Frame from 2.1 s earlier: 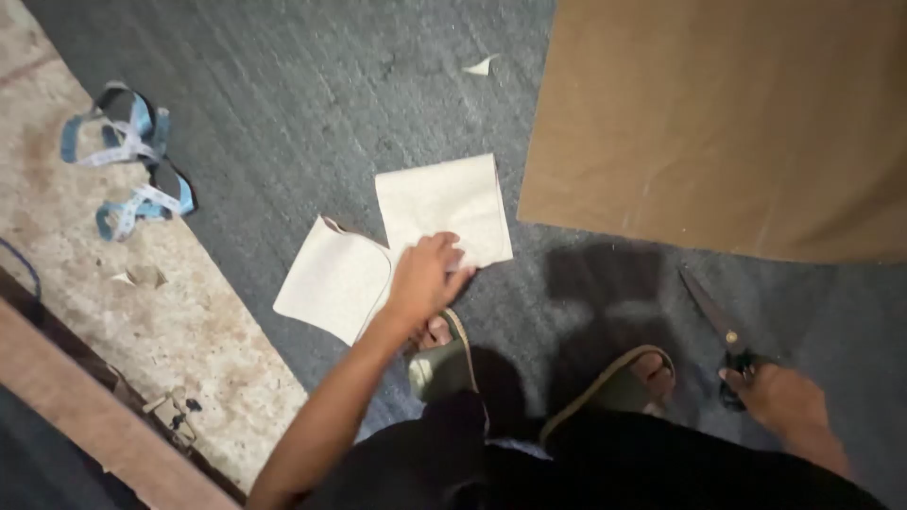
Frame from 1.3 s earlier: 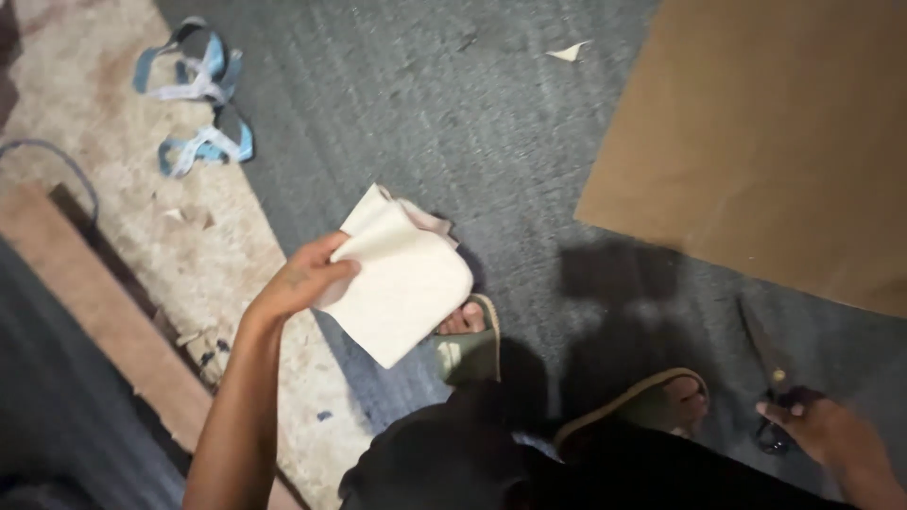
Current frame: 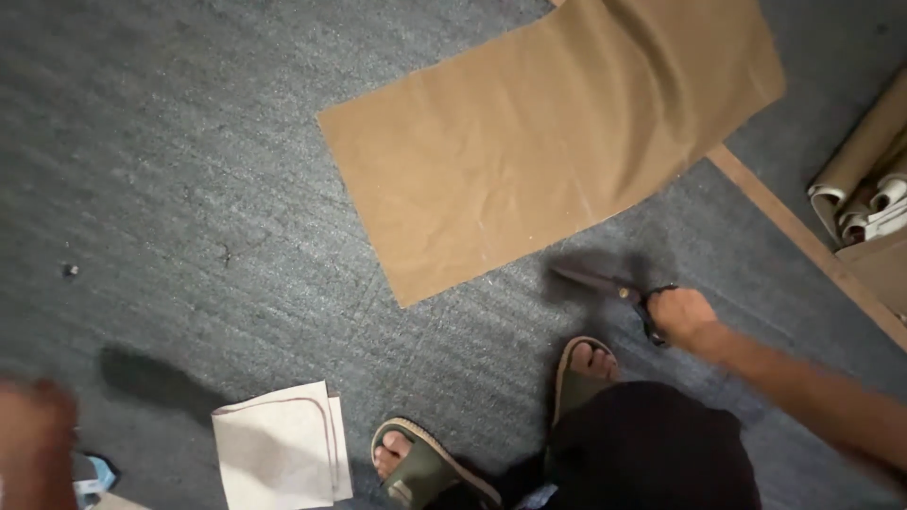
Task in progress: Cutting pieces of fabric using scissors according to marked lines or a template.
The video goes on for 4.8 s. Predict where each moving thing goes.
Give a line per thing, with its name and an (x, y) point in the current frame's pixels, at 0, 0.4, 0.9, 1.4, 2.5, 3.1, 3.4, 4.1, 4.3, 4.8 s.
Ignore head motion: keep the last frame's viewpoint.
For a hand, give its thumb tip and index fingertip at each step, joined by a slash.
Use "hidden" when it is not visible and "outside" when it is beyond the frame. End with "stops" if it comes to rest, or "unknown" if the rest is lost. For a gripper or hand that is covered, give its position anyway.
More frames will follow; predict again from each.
large black-handled scissors: (624, 293) (626, 277) (632, 302) (450, 341) (412, 301) (397, 266) (390, 264) (367, 229) (363, 225) (331, 199)
large brown fabric sheet with chalk lines: (560, 142) (558, 125) (575, 105) (502, 105) (448, 123) (442, 109) (436, 103) (428, 108) (421, 107) (414, 104)
left hand: (72, 362)/(62, 376) (370, 203)/(335, 190) (369, 193)/(344, 169) (292, 222)/(259, 203) (310, 261)/(294, 247) (324, 253)/(306, 243) (322, 253)/(305, 244) (327, 255)/(316, 248) stops
right hand: (660, 320)/(661, 316) (664, 303)/(663, 293) (676, 347)/(668, 336) (469, 379)/(484, 391) (412, 345)/(428, 353) (397, 310)/(405, 317) (390, 310)/(411, 324) (370, 271)/(398, 287) (365, 266)/(393, 281) (337, 232)/(359, 250)

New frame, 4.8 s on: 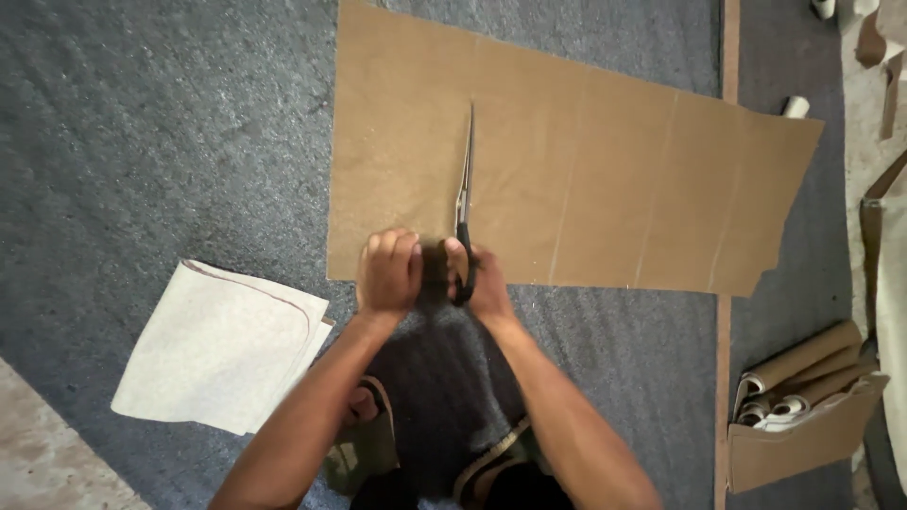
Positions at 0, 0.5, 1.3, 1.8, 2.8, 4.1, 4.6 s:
large black-handled scissors: (463, 203) (470, 171) (486, 196) (514, 254) (483, 362) (461, 343) (471, 318)
large brown fabric sheet with chalk lines: (567, 173) (569, 180) (650, 216) (650, 216) (642, 227) (587, 227) (588, 226)
brown fabric rectangle with cream backing: hidden hidden (373, 155) (288, 153) stops
left hand: (419, 248)/(415, 237) (423, 253)/(420, 242) (381, 286)/(386, 278) (277, 139)/(242, 78) (459, 322)/(481, 308) (441, 282)/(449, 274) (441, 281)/(448, 276)
right hand: (452, 239)/(449, 263) (457, 201)/(455, 230) (474, 227)/(477, 256) (492, 289)/(489, 313) (448, 393)/(439, 408) (445, 390)/(442, 401) (455, 363)/(451, 375)

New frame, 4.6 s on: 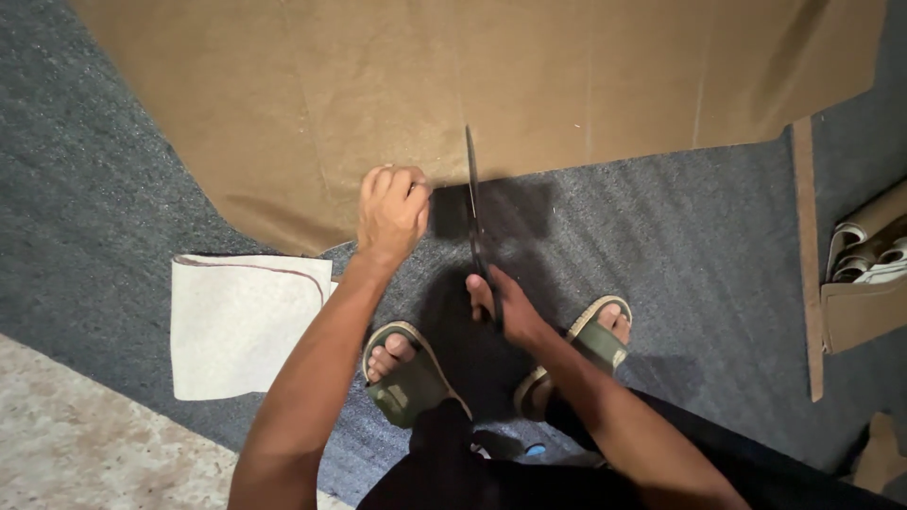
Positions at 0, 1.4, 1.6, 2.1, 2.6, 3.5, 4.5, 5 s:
large black-handled scissors: (476, 229) (461, 134) (459, 87) (458, 44) (454, 16) (519, 135) (524, 125) (524, 125)
large brown fabric sheet with chalk lines: (574, 82) (563, 28) (566, 27) (570, 32) (587, 31) (627, 47) stops
brown fabric rectangle with cream backing: hidden hidden hidden hidden hidden (328, 53) (267, 203) (361, 232)
left hand: (424, 197)/(426, 189) (418, 196)/(420, 191) (418, 198)/(421, 190) (419, 198)/(419, 195) (421, 199)/(418, 196) (373, 150)/(375, 145) (255, 270)/(226, 260) (397, 305)/(378, 283)
right hand: (470, 278)/(473, 292) (448, 179)/(456, 207) (449, 134)/(452, 173) (446, 90)/(449, 125) (436, 49)/(438, 88) (499, 216)/(529, 209) (352, 235)/(366, 212) (463, 273)/(468, 258)

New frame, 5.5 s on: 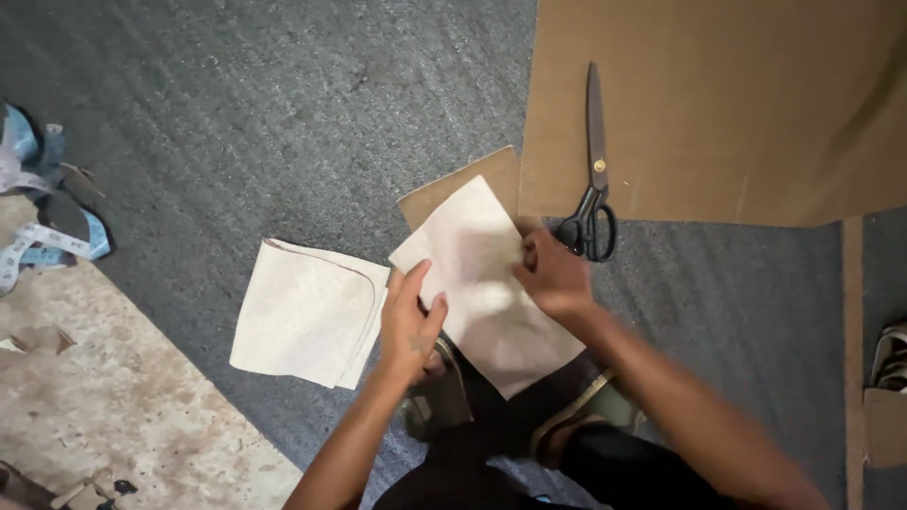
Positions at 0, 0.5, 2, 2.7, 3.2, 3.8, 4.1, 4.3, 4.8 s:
brown fabric rectangle with cream backing: (489, 177) (489, 177) (475, 211) (465, 211) (465, 215) (481, 223) hidden hidden hidden
brown fabric rectangle with cream backing: (486, 286) (467, 276) (460, 246) (459, 247) (461, 248) (464, 251) stops
left hand: (441, 299)/(423, 263) (431, 302)/(406, 279) (389, 204)/(377, 187) (396, 197)/(379, 180) (398, 193)/(379, 178) (394, 196)/(376, 181) (457, 204)/(452, 183) (485, 206)/(472, 173) (489, 210)/(471, 171)
right hand: (512, 272)/(526, 249) (511, 274)/(520, 263) (499, 231)/(517, 242) (502, 233)/(514, 233) (504, 233)/(517, 230) (503, 232)/(517, 226) (502, 233)/(518, 227) (503, 233)/(519, 226) (520, 263)/(538, 259)

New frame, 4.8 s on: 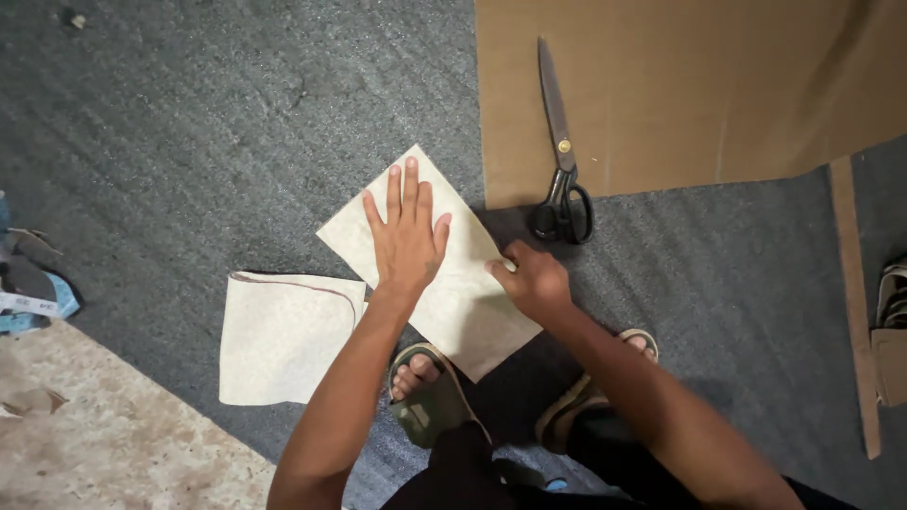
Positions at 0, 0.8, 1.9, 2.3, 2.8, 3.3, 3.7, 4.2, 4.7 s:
large black-handled scissors: (563, 147) (571, 154) (504, 229) (496, 229) (497, 231) (505, 219) (507, 207) (513, 185) (519, 169)
left hand: (448, 217)/(424, 181) (458, 221)/(424, 189) (456, 230)/(420, 196) (457, 229)/(418, 196) (456, 228)/(419, 197) (456, 228)/(420, 199) stops
right hand: (488, 265)/(506, 257) (558, 227)/(572, 224) (524, 272)/(538, 278) (513, 274)/(537, 279) (511, 273)/(537, 277) (528, 261)/(553, 264) (532, 247)/(562, 245) (550, 221)/(569, 215) (559, 194)/(575, 182)

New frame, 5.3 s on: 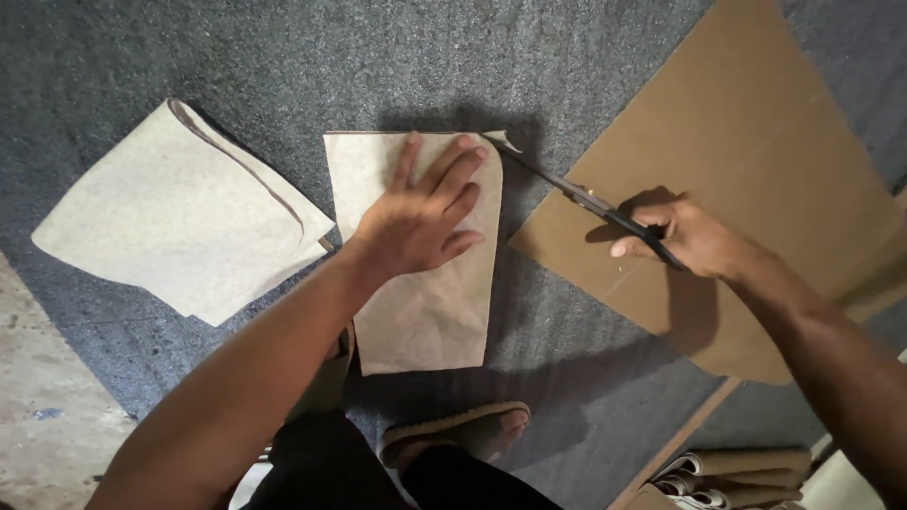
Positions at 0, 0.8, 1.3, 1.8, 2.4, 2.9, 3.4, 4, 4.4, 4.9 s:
large black-handled scissors: (584, 197) (581, 181) (581, 165) (620, 169) (575, 449) outside outside outside (589, 460) (595, 389)
brown fabric rectangle with cream backing: (418, 252) (411, 247) (410, 243) (417, 270) (485, 451) outside outside (195, 431) outside outside
small cream fabric scrap: (500, 139) (500, 139) (500, 139) (561, 32) (584, 143) (584, 143) (584, 143) (584, 143) (584, 143) hidden
left hand: (477, 240)/(466, 187) (475, 245)/(469, 191) (475, 244)/(469, 190) (475, 241)/(471, 190) (438, 209)/(444, 159) (449, 314)/(460, 307) (451, 402)/(464, 380) (33, 332)/(22, 283) (420, 240)/(423, 212) (551, 1)/outside
right hand: (613, 255)/(607, 238) (622, 240)/(624, 221) (623, 230)/(623, 206) (607, 235)/(633, 222) (542, 448)/(560, 437) (547, 448)/(570, 438) (490, 420)/(508, 393) (535, 388)/(556, 369) (537, 403)/(553, 389) (570, 369)/(585, 369)

